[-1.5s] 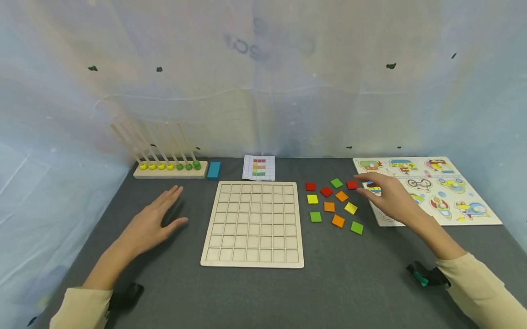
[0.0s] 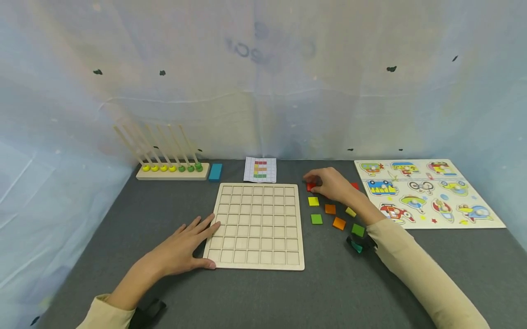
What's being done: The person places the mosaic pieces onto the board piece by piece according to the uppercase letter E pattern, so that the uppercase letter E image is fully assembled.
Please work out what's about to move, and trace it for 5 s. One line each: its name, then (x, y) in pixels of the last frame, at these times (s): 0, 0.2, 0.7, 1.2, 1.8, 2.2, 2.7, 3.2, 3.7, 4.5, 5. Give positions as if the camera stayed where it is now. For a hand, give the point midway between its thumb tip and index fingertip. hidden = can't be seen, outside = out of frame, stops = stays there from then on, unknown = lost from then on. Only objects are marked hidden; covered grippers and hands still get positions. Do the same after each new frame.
red square tile: (311, 187) (311, 187) (300, 188) (278, 192) (253, 194) (246, 199) stops
right hand: (304, 185) (304, 184) (292, 182) (270, 186) (245, 189) (237, 193) (238, 195) (260, 188) (300, 185) (321, 192) (321, 190)

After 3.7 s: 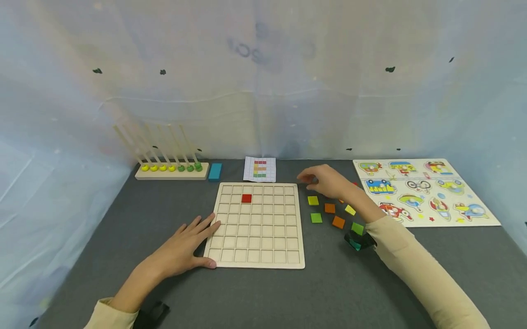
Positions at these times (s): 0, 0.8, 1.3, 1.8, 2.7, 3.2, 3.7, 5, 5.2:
red square tile: (327, 193) (327, 192) (327, 193) (312, 192) (279, 193) (264, 197) (257, 199) stops
right hand: (300, 184) (320, 191) (320, 189) (306, 187) (271, 188) (256, 192) (248, 195) (321, 182) (336, 182)

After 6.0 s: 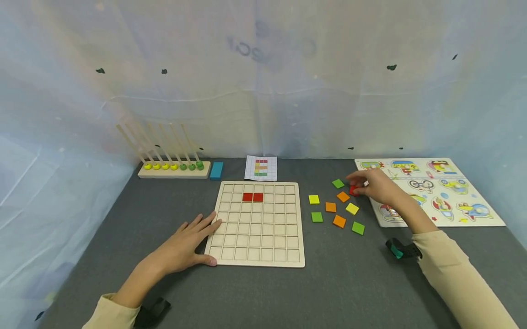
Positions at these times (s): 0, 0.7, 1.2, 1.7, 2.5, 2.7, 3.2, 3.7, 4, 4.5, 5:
red square tile: (353, 189) (339, 187) (317, 187) (290, 190) (268, 196) stops
right hand: (348, 186) (333, 180) (310, 182) (283, 185) (260, 193) (259, 194) (264, 194) (299, 191) (313, 194) (308, 199) (302, 193)

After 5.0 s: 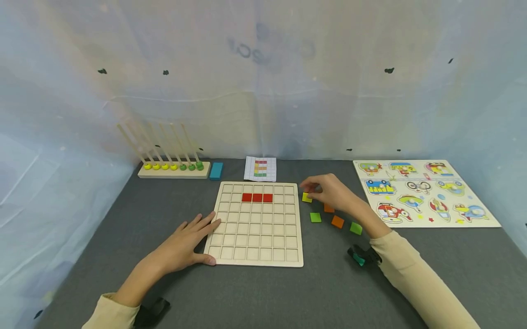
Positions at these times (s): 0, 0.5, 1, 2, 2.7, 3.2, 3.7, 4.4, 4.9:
yellow square tile: (307, 196) (288, 197) (262, 199) (245, 207) stops
right hand: (301, 193) (279, 192) (253, 195) (237, 203) (244, 199) (282, 192) (318, 191) (336, 196) (331, 195)

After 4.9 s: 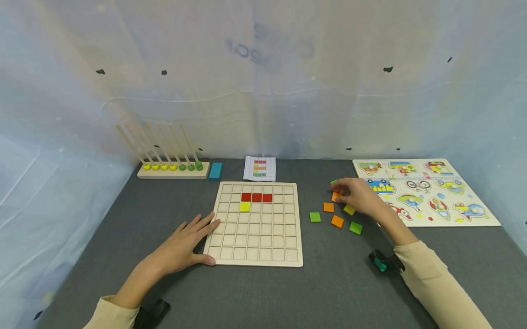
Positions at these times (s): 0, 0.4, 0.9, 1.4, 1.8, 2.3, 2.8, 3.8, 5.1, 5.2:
orange square tile: (336, 196) (332, 196) (314, 195) (292, 197) (276, 202) (251, 212) (244, 216) stops
right hand: (331, 195) (327, 191) (308, 190) (285, 192) (267, 197) (243, 207) (235, 211) (252, 206) (323, 205) (322, 205)

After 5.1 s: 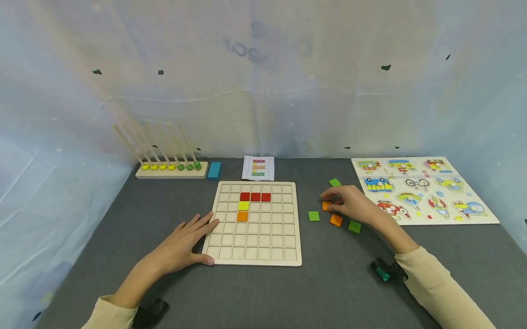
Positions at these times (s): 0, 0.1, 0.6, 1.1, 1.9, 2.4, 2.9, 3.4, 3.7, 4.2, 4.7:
orange square tile: (327, 206) (327, 205) (325, 206) (310, 203) (268, 207) (253, 214) stops
right hand: (321, 204) (320, 205) (318, 201) (302, 198) (260, 204) (245, 210) (245, 213) (251, 212) (271, 209) (308, 214) (329, 221)

